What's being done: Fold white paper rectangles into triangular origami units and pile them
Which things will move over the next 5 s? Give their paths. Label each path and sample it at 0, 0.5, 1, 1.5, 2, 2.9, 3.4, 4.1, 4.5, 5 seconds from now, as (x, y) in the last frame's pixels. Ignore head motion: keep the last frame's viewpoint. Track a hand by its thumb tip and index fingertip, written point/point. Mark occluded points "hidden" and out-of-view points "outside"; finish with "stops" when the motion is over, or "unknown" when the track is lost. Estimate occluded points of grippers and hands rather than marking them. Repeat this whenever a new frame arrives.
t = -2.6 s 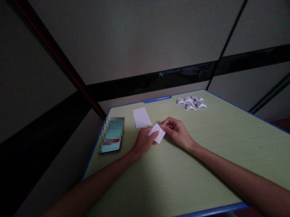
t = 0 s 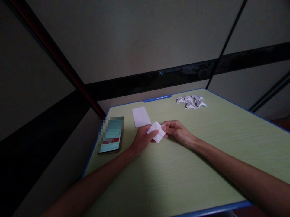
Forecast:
right hand: (160, 127)/(165, 134) (159, 127)/(162, 132) (158, 133)/(164, 126) (158, 134)/(162, 129) (160, 130)/(161, 131) (162, 134)/(164, 135) (161, 128)/(166, 131) (159, 129)/(163, 129) (160, 131)/(165, 135) (158, 129)/(165, 135)

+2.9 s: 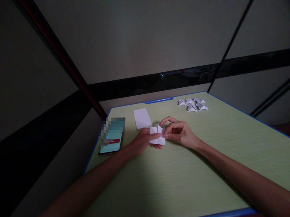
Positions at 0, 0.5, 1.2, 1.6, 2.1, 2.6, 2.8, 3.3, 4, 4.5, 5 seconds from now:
folded white paper: (158, 135) (156, 132) (157, 133) (158, 135) (158, 136) (163, 144) (164, 144) (158, 135) (157, 131) (157, 131) (157, 133)
left hand: (161, 135)/(162, 141) (159, 131)/(161, 137) (160, 131)/(161, 139) (163, 134)/(164, 140) (162, 135)/(162, 140) (167, 144)/(164, 148) (167, 145)/(166, 149) (162, 134)/(162, 138) (159, 131)/(157, 132) (157, 132)/(155, 134) (158, 133)/(157, 136)
right hand: (163, 136)/(166, 138) (163, 130)/(167, 133) (161, 131)/(164, 131) (161, 133)/(166, 138) (160, 131)/(166, 137) (161, 135)/(169, 142) (163, 135)/(168, 140) (161, 132)/(169, 138) (161, 132)/(165, 132) (162, 136)/(166, 125) (164, 133)/(163, 132)

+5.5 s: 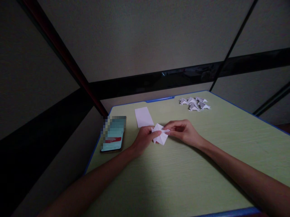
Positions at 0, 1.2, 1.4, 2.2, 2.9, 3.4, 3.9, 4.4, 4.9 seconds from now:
folded white paper: (159, 134) (160, 135) (160, 135) (160, 136) (157, 130) (158, 128) (157, 128) (158, 128) (158, 130)
left hand: (162, 132)/(161, 138) (164, 133)/(161, 140) (163, 132)/(161, 140) (164, 134)/(160, 140) (159, 126)/(159, 132) (160, 130)/(161, 132) (160, 130)/(161, 133) (160, 128)/(162, 131) (160, 131)/(161, 133)
right hand: (166, 133)/(163, 131) (164, 129)/(166, 130) (166, 129)/(167, 130) (162, 132)/(166, 136) (161, 133)/(165, 128) (162, 133)/(166, 128) (161, 133)/(163, 128) (163, 131)/(168, 135) (166, 135)/(163, 137)

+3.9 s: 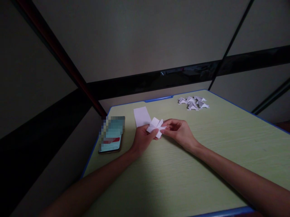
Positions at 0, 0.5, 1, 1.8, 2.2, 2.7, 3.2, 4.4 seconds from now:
folded white paper: (156, 128) (156, 128) (156, 130) (154, 129) (154, 129) (154, 129) (155, 130) (159, 133)
right hand: (160, 132)/(162, 128) (161, 131)/(166, 135) (164, 135)/(161, 137) (160, 129)/(163, 134) (162, 131)/(164, 135) (158, 132)/(162, 133) (158, 133)/(162, 135) (159, 134)/(163, 136)

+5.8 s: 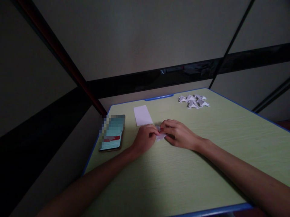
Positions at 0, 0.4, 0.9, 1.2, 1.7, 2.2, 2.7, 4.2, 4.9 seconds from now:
right hand: (166, 136)/(160, 136) (164, 141)/(163, 142) (164, 137)/(162, 142) (164, 135)/(163, 139) (163, 134)/(163, 138) (163, 133)/(162, 135) (162, 133)/(165, 132) (163, 135)/(165, 133) (160, 134)/(167, 133)

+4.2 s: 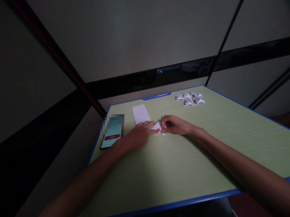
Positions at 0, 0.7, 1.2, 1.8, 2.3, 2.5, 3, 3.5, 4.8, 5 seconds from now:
left hand: (151, 133)/(161, 132) (151, 134)/(162, 133) (152, 137)/(158, 133) (155, 139)/(160, 137) (152, 138)/(159, 137) (147, 137)/(160, 136) (145, 137)/(160, 136) (145, 137)/(159, 137) (153, 132)/(154, 134) (152, 130)/(152, 133)
right hand: (161, 132)/(163, 130) (158, 131)/(165, 130) (159, 131)/(166, 130) (160, 132)/(166, 130) (161, 132)/(165, 131) (161, 132)/(165, 131) (162, 132)/(166, 131) (162, 132)/(166, 132) (162, 142)/(156, 130) (165, 145)/(154, 130)

